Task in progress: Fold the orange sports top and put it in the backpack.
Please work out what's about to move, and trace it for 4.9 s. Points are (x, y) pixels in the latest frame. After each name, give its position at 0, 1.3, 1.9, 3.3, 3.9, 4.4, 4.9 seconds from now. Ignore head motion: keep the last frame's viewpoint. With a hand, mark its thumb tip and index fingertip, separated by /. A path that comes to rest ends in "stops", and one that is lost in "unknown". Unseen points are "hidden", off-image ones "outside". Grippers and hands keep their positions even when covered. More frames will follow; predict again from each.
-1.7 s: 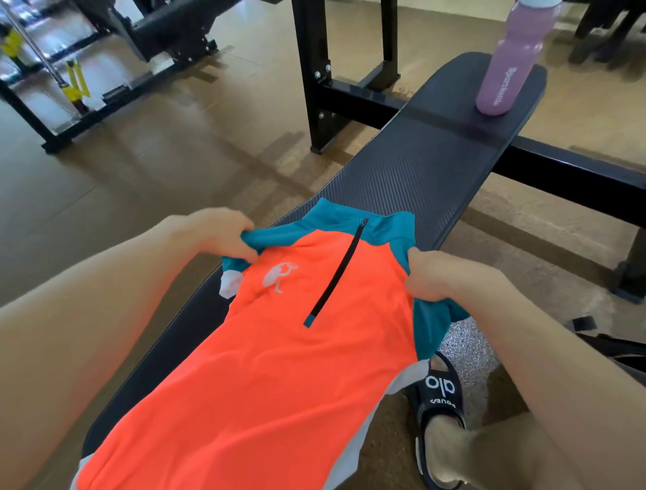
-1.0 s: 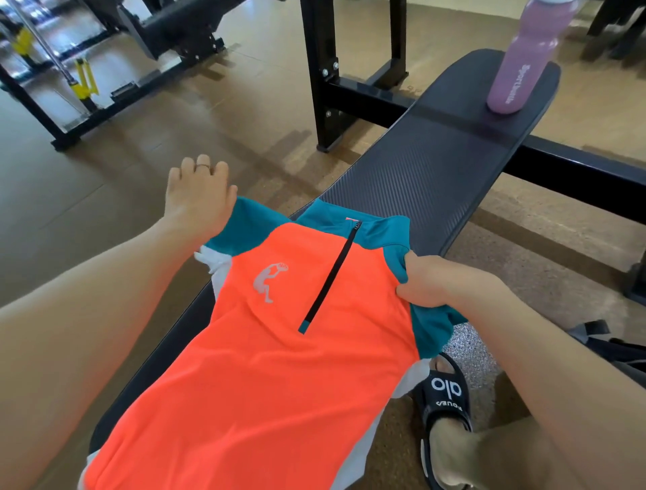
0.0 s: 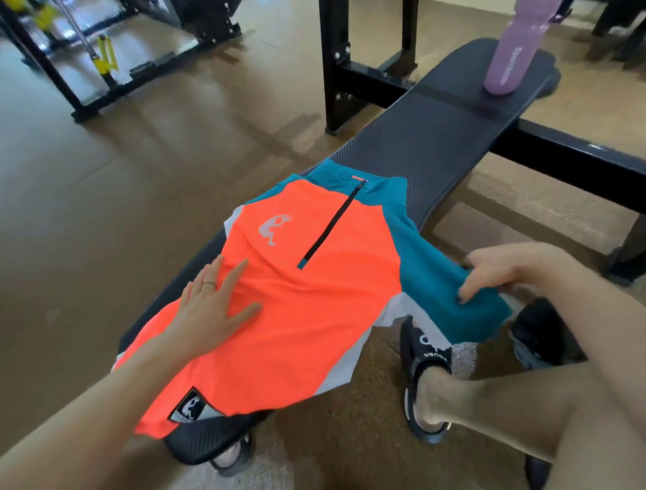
orange and teal sports top: (288, 303) (288, 278) (272, 283) (279, 309) (290, 287) (271, 283) (271, 283)
left hand: (262, 304)/(244, 261) (149, 375)/(121, 373) (96, 362)/(104, 364) (252, 287)/(236, 253) (253, 257)/(240, 227) (226, 373)/(212, 323) (245, 399)/(231, 328)
right hand: (460, 305)/(465, 290) (249, 355)/(242, 352) (205, 360)/(209, 359) (300, 242)/(295, 216) (321, 200)/(317, 180) (275, 288)/(273, 259) (354, 272)/(352, 244)

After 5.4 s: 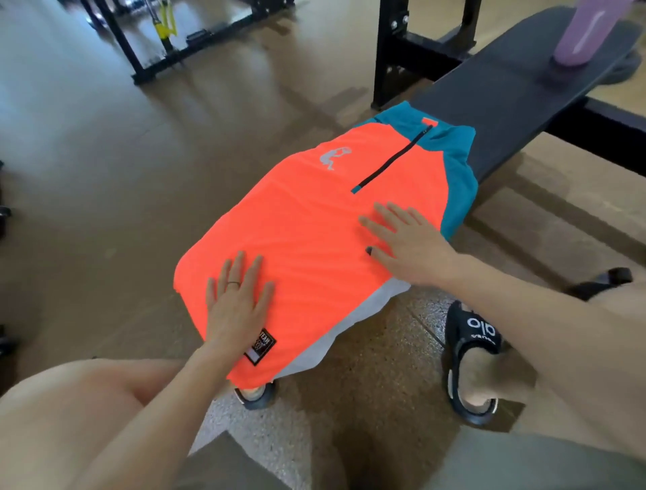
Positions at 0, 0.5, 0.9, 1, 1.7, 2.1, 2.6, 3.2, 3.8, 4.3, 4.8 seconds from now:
left hand: (269, 281)/(255, 254) (196, 318)/(202, 329) (191, 332)/(199, 329) (189, 327)/(201, 332) (234, 399)/(238, 401) (227, 346)/(217, 338) (413, 277)/(416, 222) (414, 281)/(419, 230) (520, 269)/(482, 230) (472, 211)/(450, 214) (442, 235)/(445, 233)
right hand: (368, 246)/(361, 216) (287, 306)/(278, 272) (291, 305)/(281, 272) (295, 303)/(284, 272) (301, 310)/(290, 274) (370, 250)/(368, 210) (463, 200)/(494, 190) (475, 213)/(473, 210) (475, 202)/(481, 197) (422, 190)/(425, 187) (459, 185)/(471, 180)

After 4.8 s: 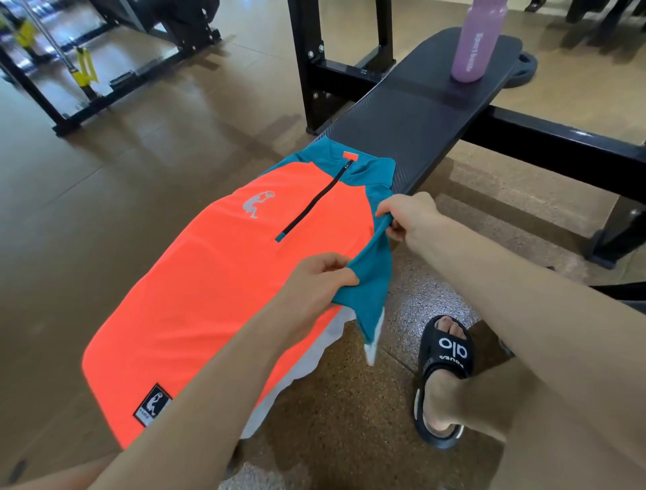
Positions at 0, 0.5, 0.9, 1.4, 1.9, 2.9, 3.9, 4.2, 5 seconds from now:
orange and teal sports top: (240, 288) (234, 284) (235, 285) (241, 290) (239, 286) (276, 300) (255, 287) (255, 292) (250, 286)
left hand: (359, 279)/(362, 276) (278, 237)/(286, 247) (275, 265)/(265, 265) (285, 295)/(284, 261) (291, 294)/(280, 264) (234, 181)/(237, 209) (204, 150)/(204, 145) (247, 247)/(247, 243) (207, 204)/(214, 200)
right hand: (378, 216)/(388, 209) (352, 198)/(366, 191) (352, 217)/(360, 191) (348, 232)/(366, 200) (342, 225)/(362, 198) (262, 168)/(260, 161) (301, 202)/(294, 172) (311, 188)/(297, 165) (256, 188)/(258, 178)

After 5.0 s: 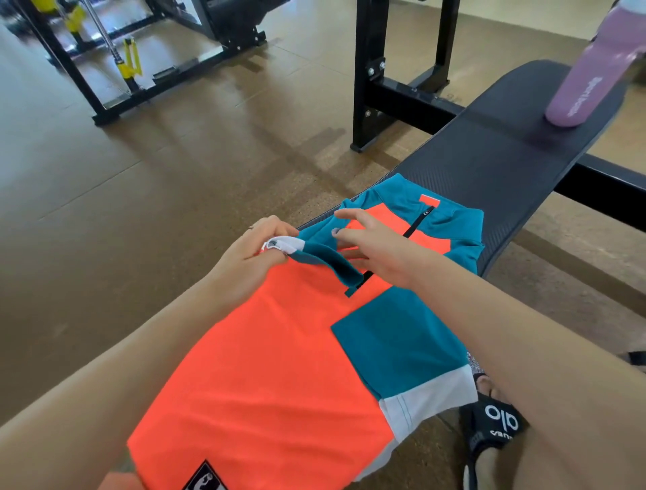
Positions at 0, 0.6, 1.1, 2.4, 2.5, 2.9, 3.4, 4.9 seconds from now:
orange and teal sports top: (305, 335) (303, 337) (305, 338) (314, 333) (314, 334) (315, 334) (307, 340) (319, 342)
left hand: (284, 256)/(290, 250) (254, 280)/(264, 275) (257, 257)/(259, 256) (280, 225)/(288, 217) (286, 221)/(292, 219) (284, 227)/(280, 217) (279, 267)/(297, 245) (166, 386)/(122, 381)
right hand: (331, 234)/(330, 219) (341, 245)/(338, 226) (348, 254)/(351, 233) (350, 216)/(348, 207) (354, 212)/(352, 195) (343, 226)/(365, 191) (362, 253)/(366, 207) outside

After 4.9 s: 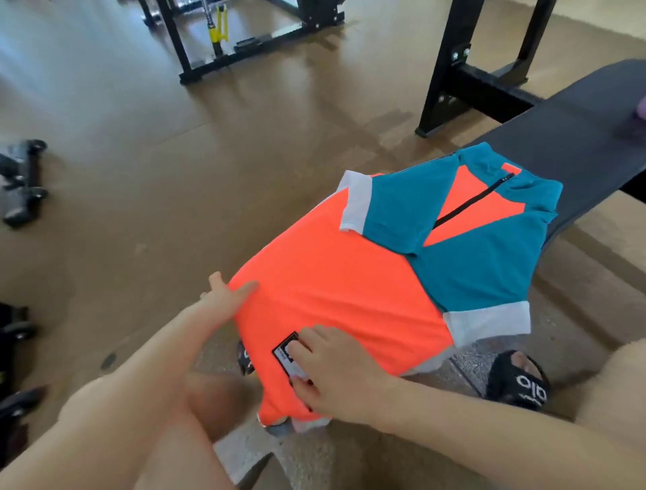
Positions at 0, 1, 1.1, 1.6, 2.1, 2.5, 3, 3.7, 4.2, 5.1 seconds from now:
orange and teal sports top: (382, 278) (368, 295) (368, 297) (381, 296) (400, 280) (424, 271) (440, 242) (446, 238) (447, 240) (462, 242)
left hand: (256, 283)/(218, 276) (232, 317)/(235, 314) (230, 314)/(225, 307) (233, 298)/(264, 277) (256, 261)/(257, 262) (317, 199)/(301, 214) (394, 144)/(392, 138) (441, 176)/(424, 146) (400, 170)/(401, 164) (476, 177)/(495, 170)
right hand: (298, 378)/(299, 360) (225, 415)/(249, 372) (225, 404)/(251, 364) (259, 327)/(275, 318) (373, 339)/(368, 302) (467, 336)/(474, 342) (561, 248)/(538, 258) (564, 242)/(572, 237) (564, 234)/(569, 238) (572, 223)/(575, 217)

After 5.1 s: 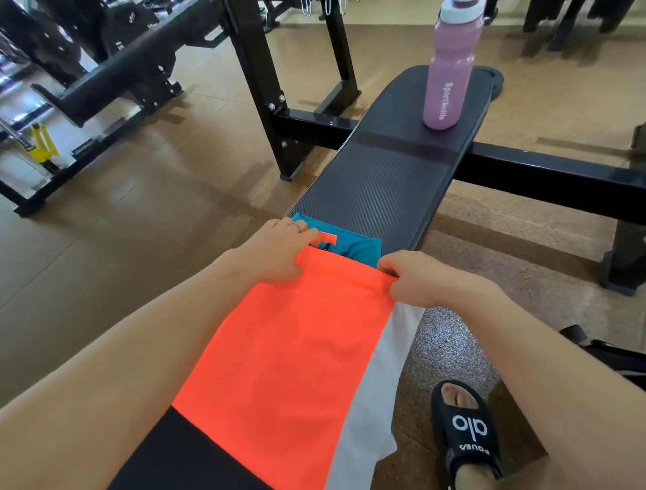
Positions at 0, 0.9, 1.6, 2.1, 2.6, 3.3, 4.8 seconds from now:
orange and teal sports top: (303, 354) (287, 350) (294, 330) (301, 339) (290, 343) (292, 352) (208, 457)
left hand: (298, 261)/(316, 242) (265, 252)/(272, 243) (271, 207)/(275, 207) (296, 244)/(314, 212) (236, 309)/(181, 290) (243, 388)/(243, 381) outside
right hand: (397, 286)/(392, 286) (389, 285)/(390, 284) (415, 269)/(411, 267) (353, 259)/(364, 221) (321, 254)/(337, 213) (329, 272)/(339, 265) (301, 378)/(320, 304)

